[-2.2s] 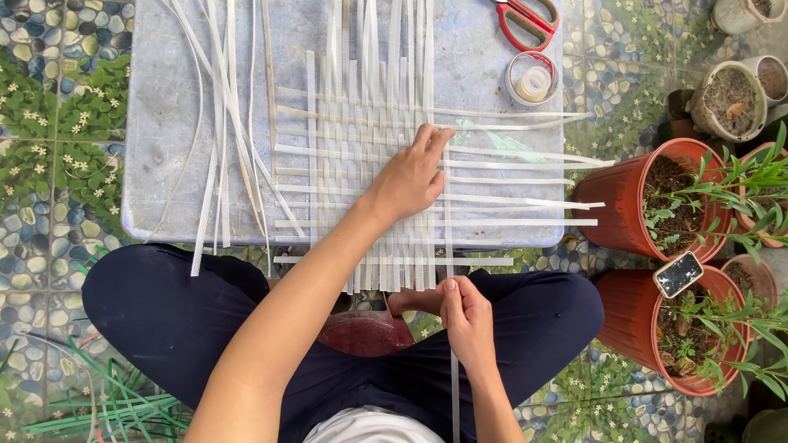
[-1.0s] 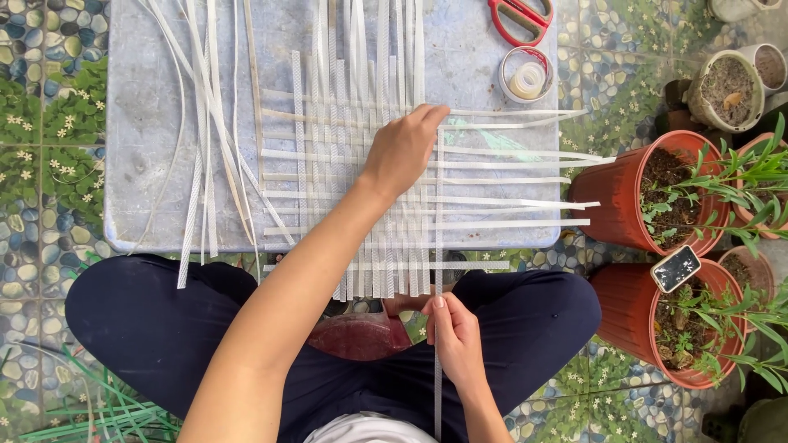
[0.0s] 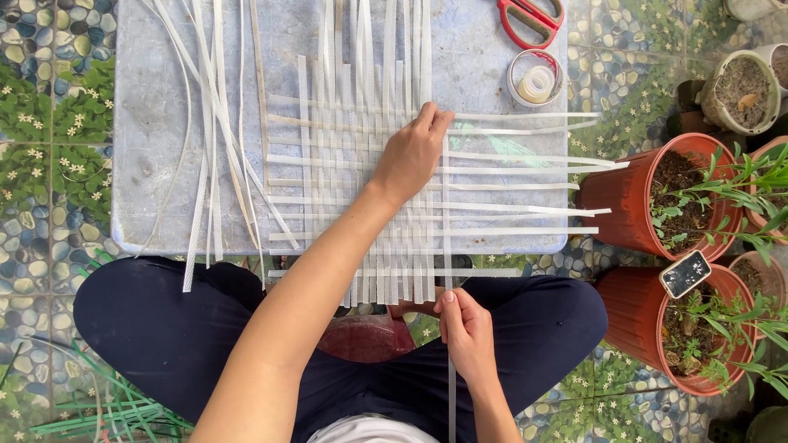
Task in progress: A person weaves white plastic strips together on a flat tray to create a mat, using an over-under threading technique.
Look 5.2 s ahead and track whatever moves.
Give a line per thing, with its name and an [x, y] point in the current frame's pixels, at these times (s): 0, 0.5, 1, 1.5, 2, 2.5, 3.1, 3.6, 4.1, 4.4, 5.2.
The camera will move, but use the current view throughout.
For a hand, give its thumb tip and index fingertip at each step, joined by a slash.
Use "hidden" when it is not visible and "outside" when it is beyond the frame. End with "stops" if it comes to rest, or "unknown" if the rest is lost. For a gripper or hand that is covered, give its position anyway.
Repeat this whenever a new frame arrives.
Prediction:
white plastic strip: [448, 285] [447, 281] [448, 281] [449, 283] [448, 277] [448, 276] [449, 276] [450, 276] [449, 248] [448, 243] [445, 208]
left hand: [429, 136]/[449, 122] [431, 138]/[454, 101] [434, 138]/[452, 93] [429, 132]/[448, 97] [429, 128]/[447, 100] [428, 130]/[446, 95] [429, 132]/[446, 90] [428, 139]/[443, 86] [433, 155]/[452, 110] [424, 176]/[430, 149] [425, 177]/[427, 144]
right hand: [447, 294]/[437, 319] [447, 288]/[437, 312] [448, 287]/[437, 312] [448, 290]/[437, 317] [447, 289]/[437, 316] [445, 286]/[437, 315] [448, 281]/[441, 309] [449, 329]/[439, 354] [451, 299]/[437, 320] [451, 324]/[442, 349] [445, 322]/[440, 353]

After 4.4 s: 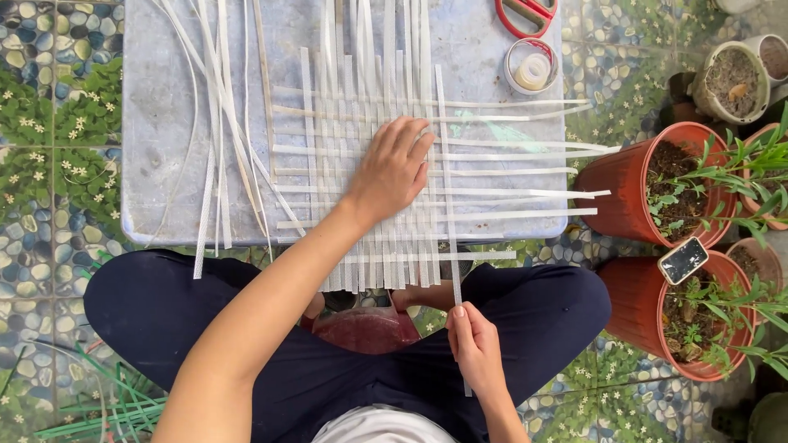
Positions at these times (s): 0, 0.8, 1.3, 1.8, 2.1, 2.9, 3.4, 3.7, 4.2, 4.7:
white plastic strip: [452, 229] [446, 193] [443, 152] [441, 133] [438, 130] [441, 125] [435, 122] stops
left hand: [427, 163]/[432, 137] [427, 164]/[429, 133] [426, 165]/[434, 138] [427, 170]/[450, 138] [427, 168]/[446, 136] [443, 169]/[443, 138] [437, 162]/[437, 138] stops
right hand: [457, 307]/[449, 332] [451, 305]/[447, 336] [452, 297]/[447, 328] [451, 275]/[454, 309] [457, 282]/[440, 303] [450, 272]/[439, 290] [447, 273]/[440, 296] [443, 265]/[430, 286] [436, 268]/[427, 276] [439, 269]/[430, 271]

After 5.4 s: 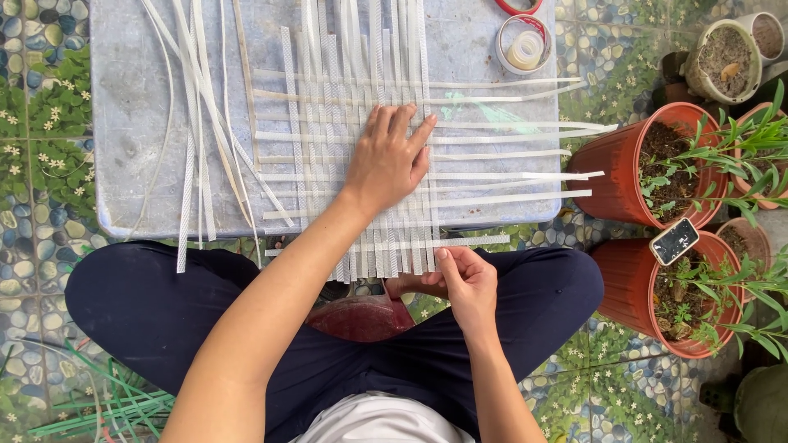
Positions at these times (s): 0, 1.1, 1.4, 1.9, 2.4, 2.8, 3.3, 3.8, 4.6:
left hand: [425, 150]/[432, 123] [424, 145]/[431, 122] [429, 149]/[431, 121] [437, 177]/[439, 122] [433, 180]/[440, 124] [437, 179]/[440, 121] [451, 172]/[435, 127] [450, 163]/[434, 122] [375, 147]/[337, 100]
right hand: [437, 252]/[430, 252] [429, 245]/[422, 259] [430, 248]/[418, 255] [438, 254]/[443, 277] [431, 243]/[436, 215] [424, 251]/[437, 216] [424, 241]/[441, 207] [427, 244]/[444, 208] [382, 172]/[417, 124]

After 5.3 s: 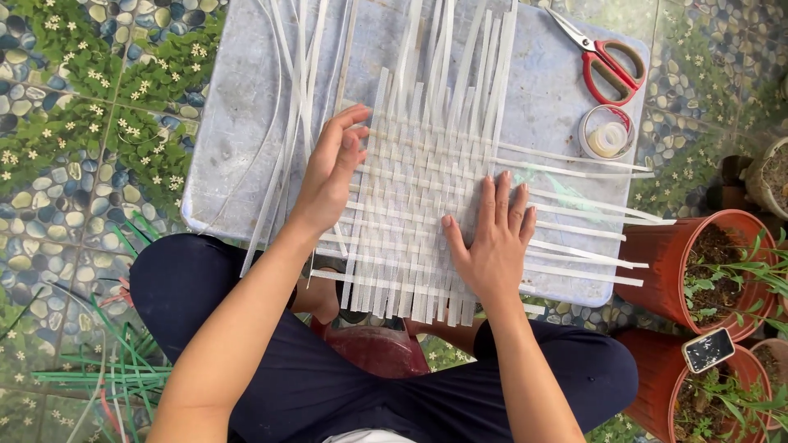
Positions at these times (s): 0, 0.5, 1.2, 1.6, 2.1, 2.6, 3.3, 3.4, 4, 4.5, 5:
left hand: [359, 135]/[369, 112] [356, 177]/[362, 167] [338, 162]/[368, 168] [338, 162]/[372, 172] [317, 146]/[346, 145] [343, 145]/[362, 136] [334, 126]/[367, 115] [334, 126]/[367, 116] [339, 134]/[366, 121] [309, 155]/[308, 157] [300, 161]/[303, 147]

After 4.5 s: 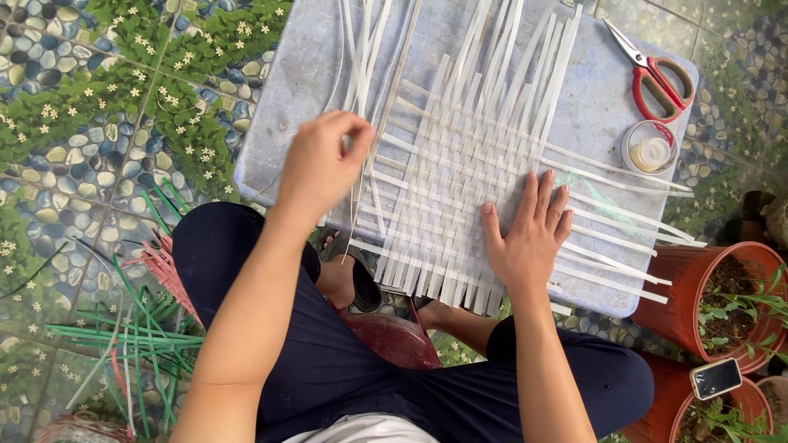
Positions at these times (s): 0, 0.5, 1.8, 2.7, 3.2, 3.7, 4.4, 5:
left hand: [370, 130]/[367, 133] [354, 138]/[358, 124] [345, 140]/[342, 120] [306, 106]/[315, 98] [315, 107]/[327, 101] [344, 101]/[347, 82] [344, 87]/[343, 102] [357, 88]/[354, 60]
right hand: [484, 205]/[532, 176] [477, 196]/[526, 169] [477, 191]/[520, 162] outside/[487, 418] unknown

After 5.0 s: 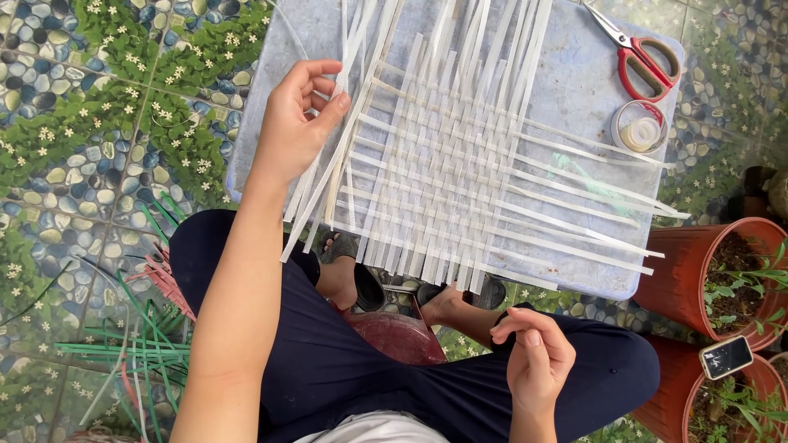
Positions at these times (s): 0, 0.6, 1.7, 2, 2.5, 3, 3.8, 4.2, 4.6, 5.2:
white plastic strip: [340, 94] [353, 143] [557, 330] [543, 249] [472, 185] [470, 186] [468, 181] [469, 177] [487, 180] [492, 175]
left hand: [344, 96]/[339, 68] [358, 154]/[359, 127] [373, 159]/[382, 152] [379, 258]/[387, 216] [362, 269]/[380, 211] [359, 268]/[378, 215] [357, 266]/[382, 208] [368, 280]/[386, 204] [423, 251]/[421, 158] [415, 251]/[422, 158]
right hand: [532, 330]/[512, 310] [522, 325]/[500, 307] [568, 335]/[545, 344] [517, 273]/[519, 267] [425, 223]/[473, 173] [424, 226]/[470, 171] [422, 223]/[469, 171] [425, 222]/[471, 169] [434, 243]/[489, 157] [442, 241]/[490, 157]

